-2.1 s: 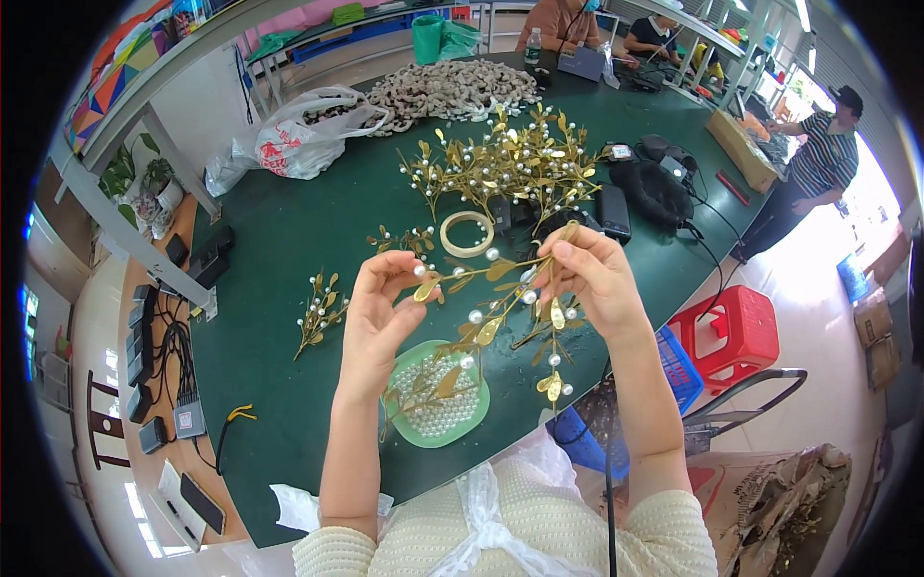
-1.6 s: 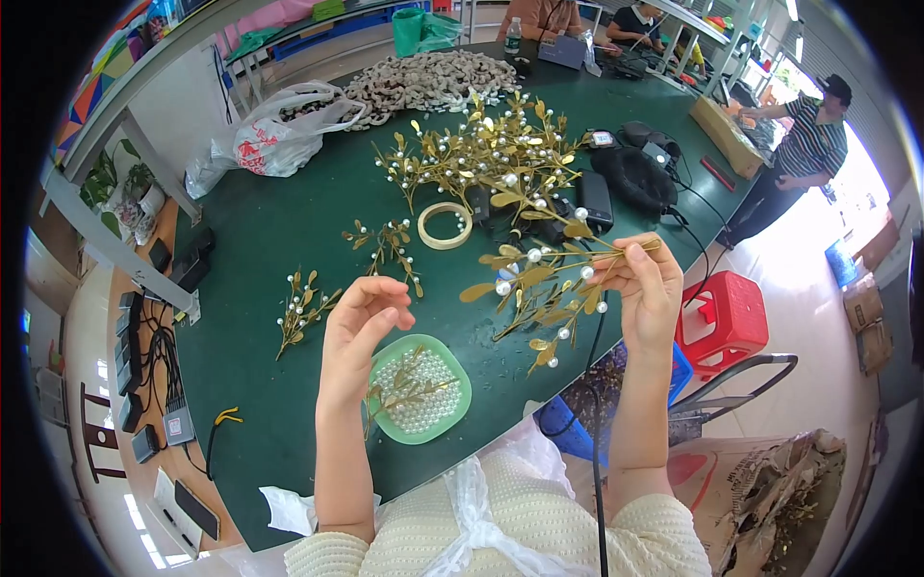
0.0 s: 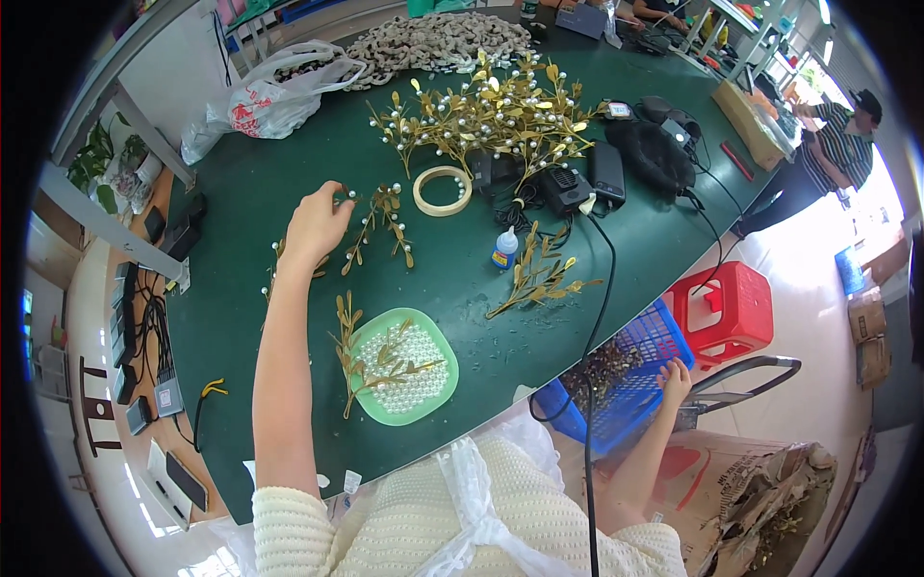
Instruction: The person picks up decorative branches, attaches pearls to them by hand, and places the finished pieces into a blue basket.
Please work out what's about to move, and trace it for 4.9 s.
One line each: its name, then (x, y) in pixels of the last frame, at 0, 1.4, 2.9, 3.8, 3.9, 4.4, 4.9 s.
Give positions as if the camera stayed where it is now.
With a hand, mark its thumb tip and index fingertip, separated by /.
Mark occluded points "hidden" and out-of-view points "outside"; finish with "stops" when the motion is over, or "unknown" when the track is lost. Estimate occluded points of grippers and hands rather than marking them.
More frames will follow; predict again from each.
gold branch with pearls: (375, 226) (534, 298) (649, 360) hidden hidden hidden hidden
gold branch with pearls: (400, 131) (400, 131) (400, 131) (391, 116) (361, 97) (643, 227) (702, 321)
left hand: (346, 204)/(341, 191) (506, 244)/(520, 208) (402, 188)/(398, 175) (378, 148)/(375, 153) (360, 142)/(357, 149) (573, 281)/(570, 274) (569, 437)/(583, 403)
right hand: (674, 363)/(674, 357) (635, 319)/(624, 305) (695, 359)/(687, 358) (646, 376)/(642, 371) (649, 370)/(645, 365) (650, 320)/(672, 260) (699, 340)/(719, 337)

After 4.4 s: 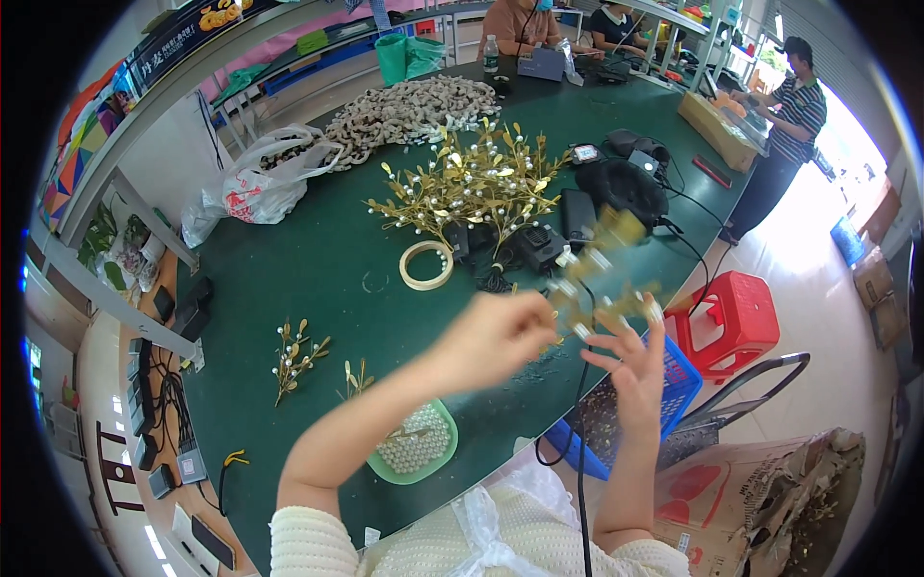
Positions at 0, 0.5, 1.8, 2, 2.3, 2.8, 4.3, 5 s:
gold branch with pearls: (602, 281) (695, 346) hidden hidden hidden hidden hidden hidden
gold branch with pearls: hidden hidden (461, 146) (460, 81) (506, 93) (697, 334) hidden hidden
left hand: (549, 339)/(546, 333) (565, 481)/(576, 447) (562, 500)/(560, 498) (563, 500)/(562, 497) (560, 501)/(558, 498) (552, 507)/(553, 499) stops
right hand: (623, 365)/(647, 299) (696, 364)/(717, 357) (469, 122)/(478, 117) (487, 51)/(477, 55) (531, 67)/(526, 65) (705, 332)/(712, 326) (624, 99)/(613, 109) (560, 250)/(558, 225)

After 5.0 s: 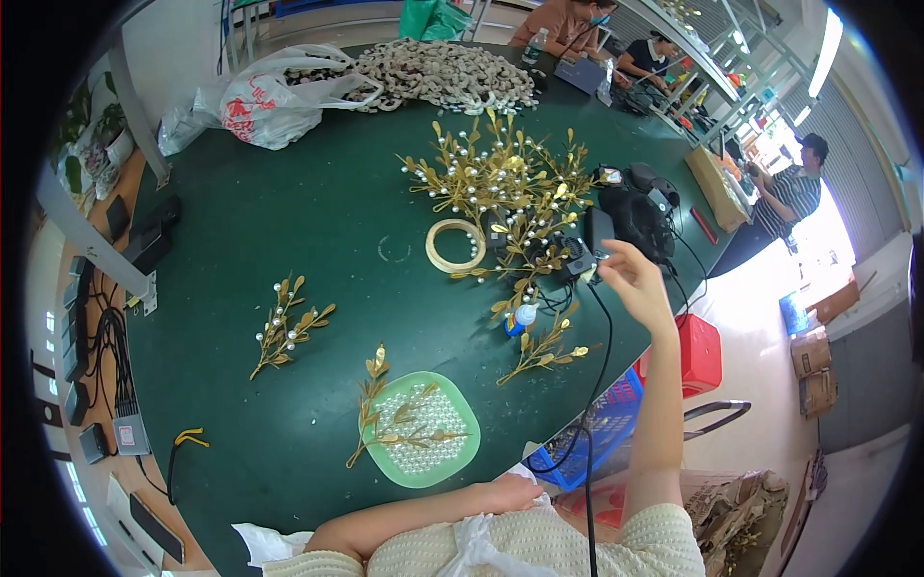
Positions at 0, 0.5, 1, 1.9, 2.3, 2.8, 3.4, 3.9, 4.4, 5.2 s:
gold branch with pearls: (528, 274) (525, 270) (713, 309) hidden hidden hidden hidden hidden hidden hidden
gold branch with pearls: hidden hidden hidden hidden (477, 173) (470, 178) (405, 157) (581, 201) (671, 388) hidden
gold branch with pearls: hidden hidden (446, 181) (446, 181) (446, 181) (446, 181) (356, 262) (361, 231) stops
right hand: (603, 271)/(605, 247) (564, 227)/(565, 225) (751, 321)/(746, 325) (671, 289)/(670, 283) (504, 161)/(507, 170) (487, 170)/(498, 176) (466, 127)/(465, 134) (643, 252)/(646, 244) (693, 392)/(687, 401) (547, 189)/(546, 189)

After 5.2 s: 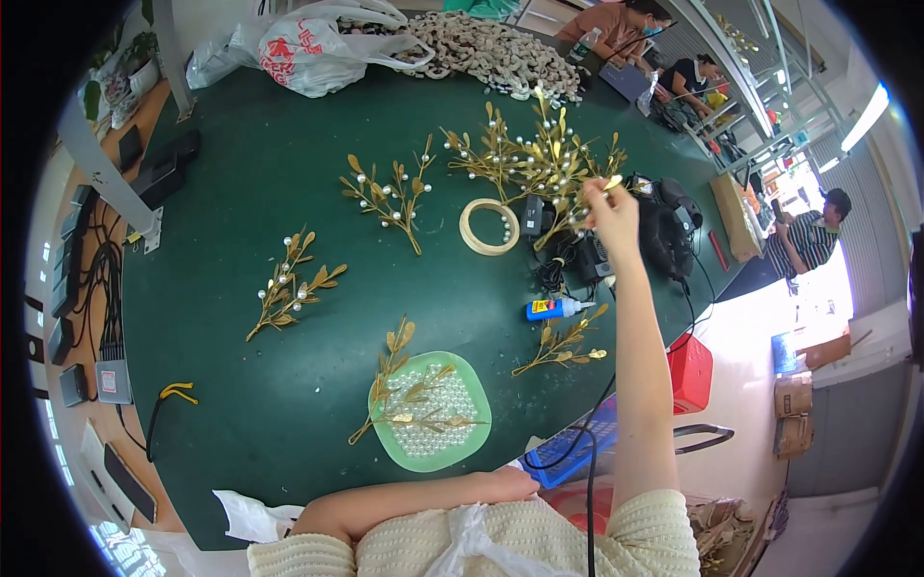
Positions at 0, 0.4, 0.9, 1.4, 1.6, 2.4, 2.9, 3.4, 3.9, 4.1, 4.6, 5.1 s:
gold branch with pearls: (393, 195) (393, 195) (393, 195) (393, 195) (388, 201) (505, 263) (575, 285) (678, 387) hidden hidden hidden hidden
gold branch with pearls: (575, 206) (699, 281) hidden hidden hidden hidden hidden hidden hidden hidden hidden hidden
gold branch with pearls: hidden hidden hidden hidden hidden hidden (519, 144) (519, 144) (519, 144) (519, 144) (531, 125) (711, 340)
right hand: (587, 187)/(586, 187) (738, 278)/(734, 269) (673, 354)/(683, 343) (423, 174)/(444, 142) (412, 173)/(420, 163) (563, 299)/(567, 290) (604, 337)/(626, 334) (696, 405)/(704, 398) (673, 293)/(671, 286) (586, 187)/(580, 177) (568, 124)/(560, 117) (722, 374)/(721, 363)

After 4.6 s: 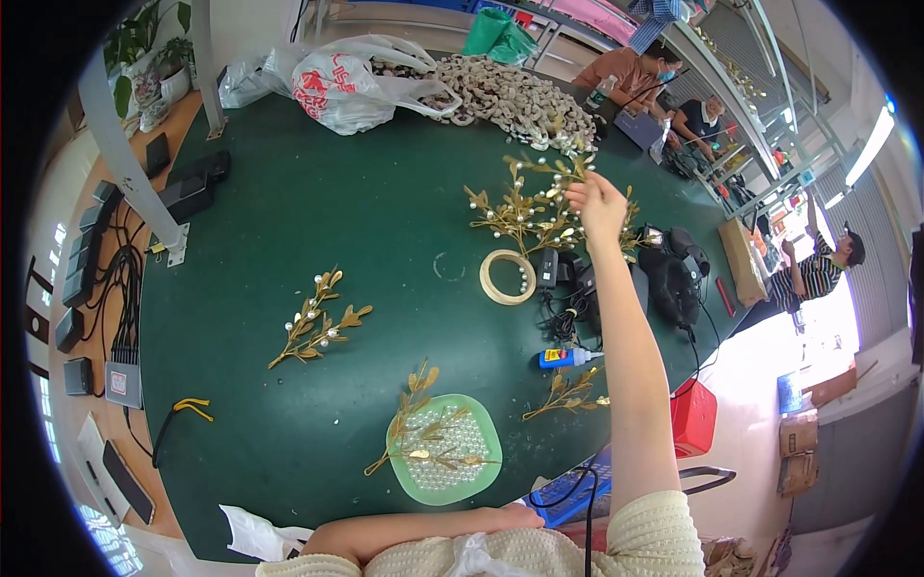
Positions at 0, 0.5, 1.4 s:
gold branch with pearls: (556, 180) (716, 387) hidden
right hand: (590, 180)/(582, 173) (726, 419)/(725, 408) (662, 324)/(659, 316)

